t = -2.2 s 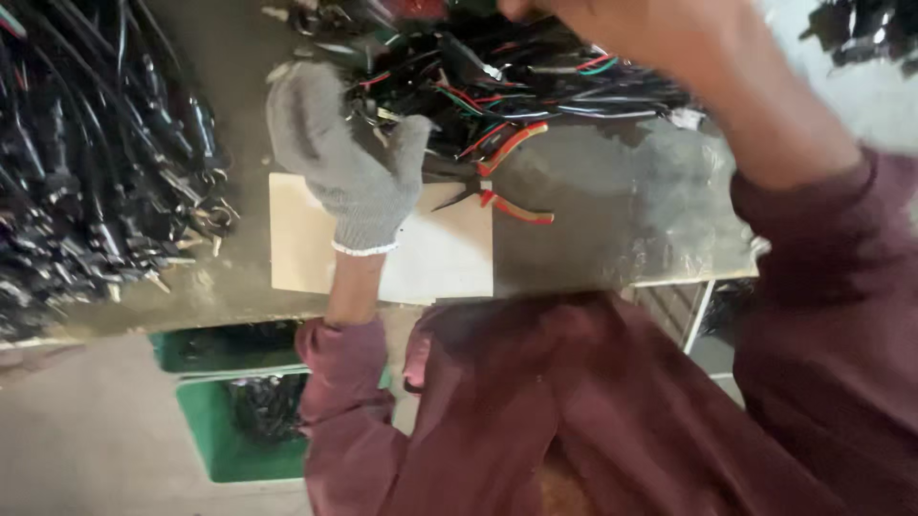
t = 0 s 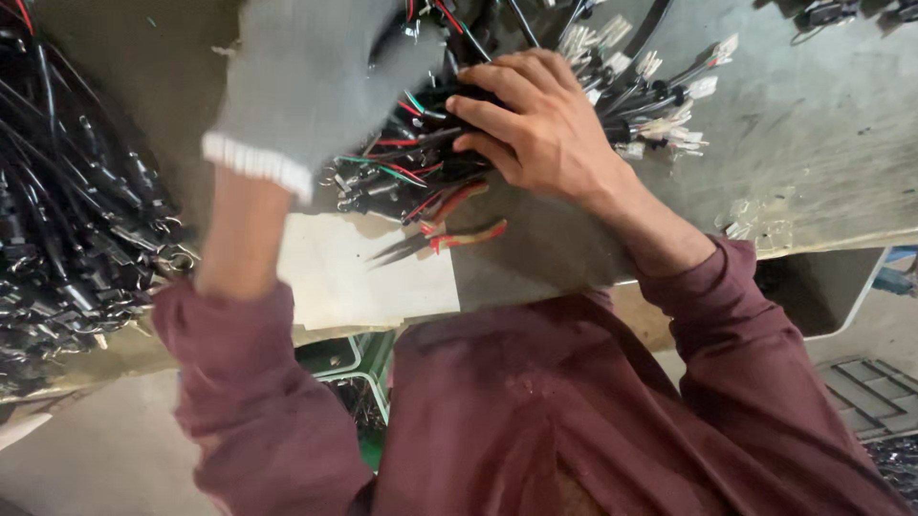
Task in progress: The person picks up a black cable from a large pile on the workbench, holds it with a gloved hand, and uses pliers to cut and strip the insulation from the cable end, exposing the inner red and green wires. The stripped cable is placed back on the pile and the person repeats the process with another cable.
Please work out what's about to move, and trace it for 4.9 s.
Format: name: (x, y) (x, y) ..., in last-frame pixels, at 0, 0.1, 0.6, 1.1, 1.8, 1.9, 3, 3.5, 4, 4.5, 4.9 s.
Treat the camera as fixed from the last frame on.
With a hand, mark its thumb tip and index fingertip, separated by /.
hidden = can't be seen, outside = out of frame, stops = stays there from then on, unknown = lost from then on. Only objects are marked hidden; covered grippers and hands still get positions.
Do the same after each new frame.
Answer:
black cable with key switch: (445, 115) (441, 122) (471, 194) (429, 368) (589, 341) (599, 337) (342, 309) (335, 320) (350, 181) (326, 292) (347, 232)
right hand: (459, 153)/(461, 105) (465, 127)/(463, 99) (480, 206)/(480, 181) (446, 402)/(432, 387) (615, 382)/(546, 366) (753, 402)/(631, 385) (489, 289)/(485, 229) (495, 281)/(481, 241) (486, 266)/(479, 258) (490, 323)/(466, 312) (470, 305)/(462, 252)

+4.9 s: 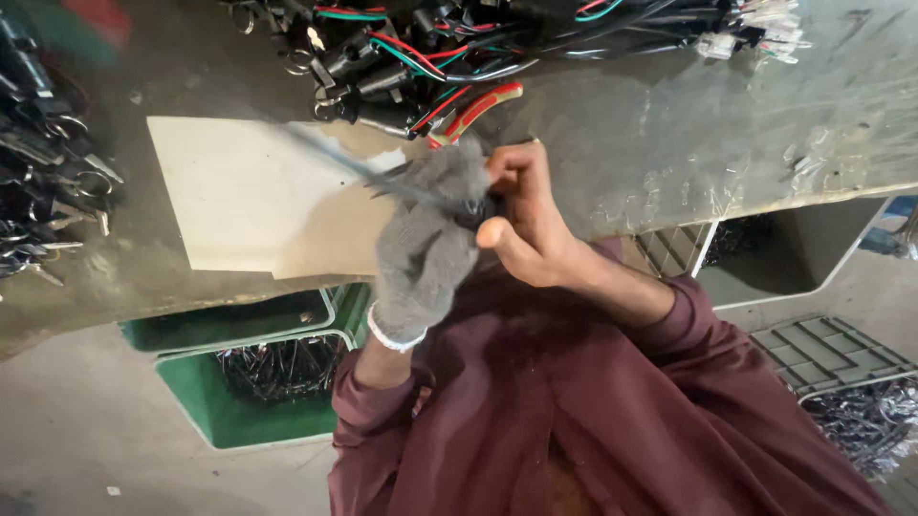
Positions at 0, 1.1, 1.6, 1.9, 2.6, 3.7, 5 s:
red and yellow needle-nose pliers: (448, 136) (490, 210) (491, 211) (500, 220) (500, 219) (509, 152) (509, 152)
black cable with key switch: (323, 146) (540, 108) (536, 107) (514, 107) (540, 107) hidden hidden
left hand: (467, 247)/(465, 196) (427, 257)/(419, 196) (481, 265)/(420, 196) (481, 255)/(421, 205) (464, 246)/(427, 182) (302, 151)/(202, 87) (429, 253)/(460, 256)
right hand: (481, 248)/(468, 184) (481, 203)/(475, 167) (482, 220)/(478, 187) (496, 229)/(500, 182) (473, 228)/(496, 197) (501, 19)/outside (502, 275)/(528, 197)

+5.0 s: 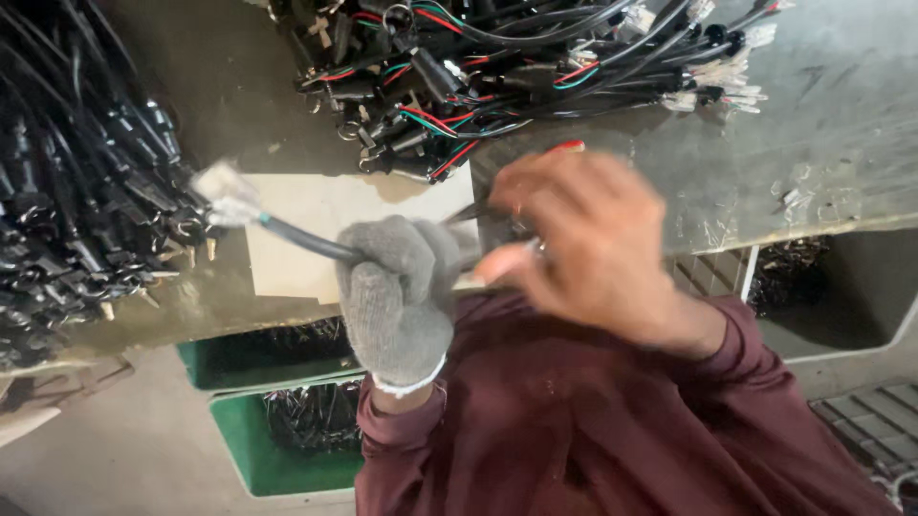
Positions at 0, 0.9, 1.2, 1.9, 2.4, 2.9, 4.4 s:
red and yellow needle-nose pliers: (495, 202) (495, 202) (495, 202) (495, 202) (495, 202) (495, 202) (519, 239)
black cable with key switch: (330, 249) (335, 230) (329, 289) (319, 245) (329, 203) (341, 273) (558, 164)
left hand: (445, 278)/(474, 284) (436, 233)/(426, 208) (466, 255)/(449, 236) (468, 253)/(460, 226) (497, 265)/(481, 214) (498, 309)/(497, 285) (510, 295)/(484, 206)
right hand: (498, 289)/(521, 226) (482, 259)/(471, 222) (489, 252)/(479, 208) (493, 251)/(477, 212) (493, 260)/(484, 256) (511, 314)/(509, 305) (495, 245)/(524, 216)

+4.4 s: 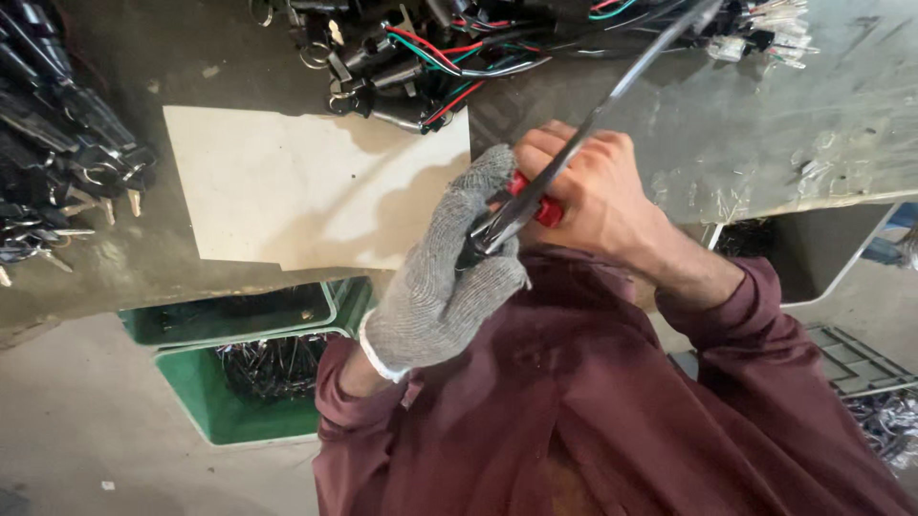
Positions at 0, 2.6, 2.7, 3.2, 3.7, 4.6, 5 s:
red and yellow needle-nose pliers: (529, 205) (571, 156) stops
black cable with key switch: (595, 118) outside stops
black cable with key switch: hidden hidden outside (527, 23) (518, 80) (526, 123) (662, 150)
left hand: (513, 267)/(486, 162) (432, 111)/(349, 18) (494, 108)/outside (473, 47)/outside (466, 78)/outside (550, 157)/(512, 79) (629, 182)/(595, 108)

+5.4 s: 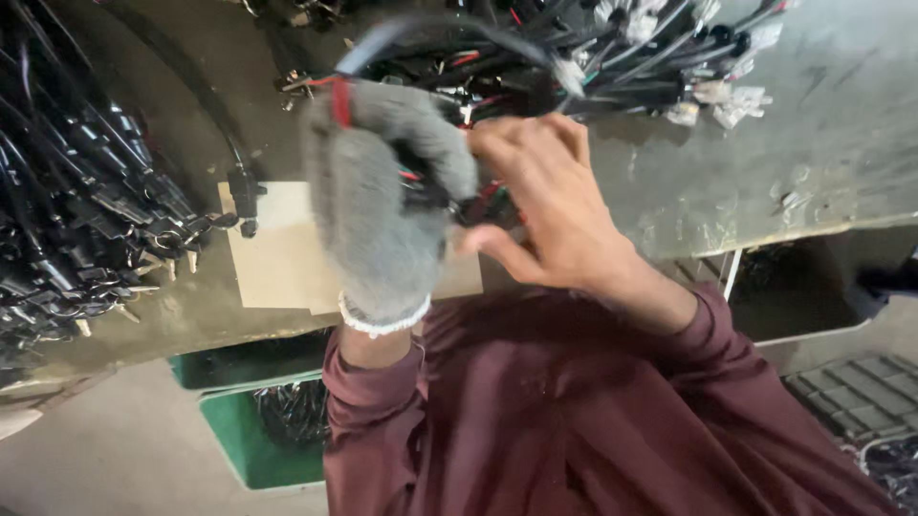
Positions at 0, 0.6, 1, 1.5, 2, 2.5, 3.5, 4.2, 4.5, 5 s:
black cable with key switch: (351, 72) (284, 94) (263, 147) (185, 152) (558, 156) (446, 302) (641, 281) (398, 272) (390, 293) (380, 261)
black cable with key switch: (552, 122) (578, 105) (565, 110) (581, 110) (498, 107) stops
left hand: (366, 146)/(400, 126) (350, 128)/(343, 112) (265, 168)/(336, 153) (322, 172)/(334, 135) (512, 275)/(501, 236) (372, 255)/(375, 218) (564, 335)/(572, 309) (476, 257)/(462, 240) (497, 273)/(461, 229) (493, 255)/(482, 227)
right hand: (481, 225)/(494, 149) (458, 216)/(467, 156) (458, 229)/(448, 176) (457, 190)/(474, 130) (567, 165)/(525, 228) (480, 320)/(492, 293) outside/(843, 176) (517, 258)/(506, 213) (496, 278)/(493, 225) (505, 244)/(496, 244)

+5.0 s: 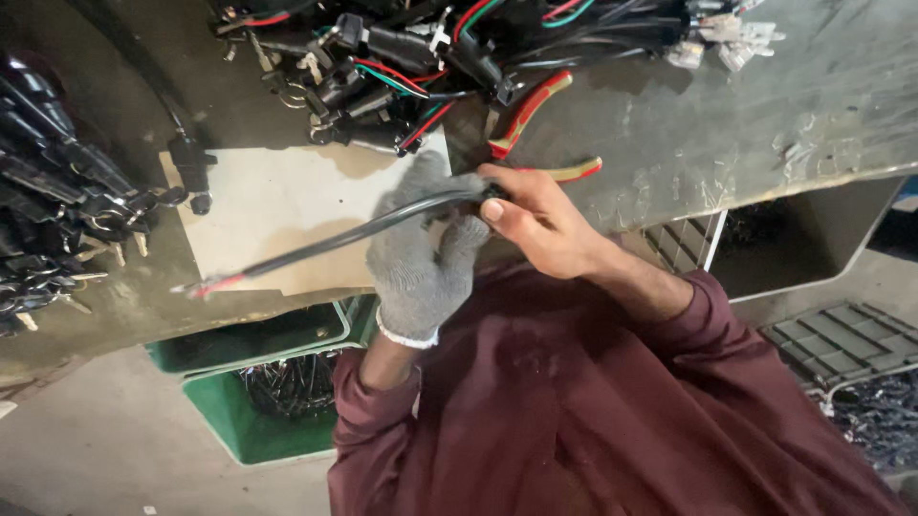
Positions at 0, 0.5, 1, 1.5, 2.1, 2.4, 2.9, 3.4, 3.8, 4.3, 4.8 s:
red and yellow needle-nose pliers: (506, 158) (506, 158) (506, 158) (519, 166) (467, 231) (478, 225) (483, 222) (491, 230) (491, 221) (464, 201) (474, 190)
black cable with key switch: (351, 234) (388, 297) (308, 232) (248, 201) (421, 140) (435, 148) (351, 134) (487, 109) (485, 154) (335, 184) hidden
black cable with key switch: (480, 17) (480, 17) (480, 17) (480, 17) (480, 17) (480, 17) (480, 17) (480, 17) (480, 17) (480, 17) (523, 30)
left hand: (475, 222)/(462, 190) (475, 277)/(486, 235) (451, 243)/(467, 207) (404, 255)/(407, 217) (407, 265)/(415, 210) (462, 293)/(421, 208) (469, 255)/(399, 217) (445, 239)/(404, 218) (484, 285)/(439, 203) (383, 225)/(343, 194) (445, 178)/(371, 105)
right hand: (488, 209)/(478, 209) (479, 261)/(488, 265) (465, 243)/(469, 200) (513, 203)/(538, 135) (477, 212)/(460, 180) (457, 229)/(470, 190) (487, 224)/(497, 192) (494, 246)/(500, 209) (481, 227)/(484, 195) (466, 227)/(474, 169) (546, 45)/(525, 41)

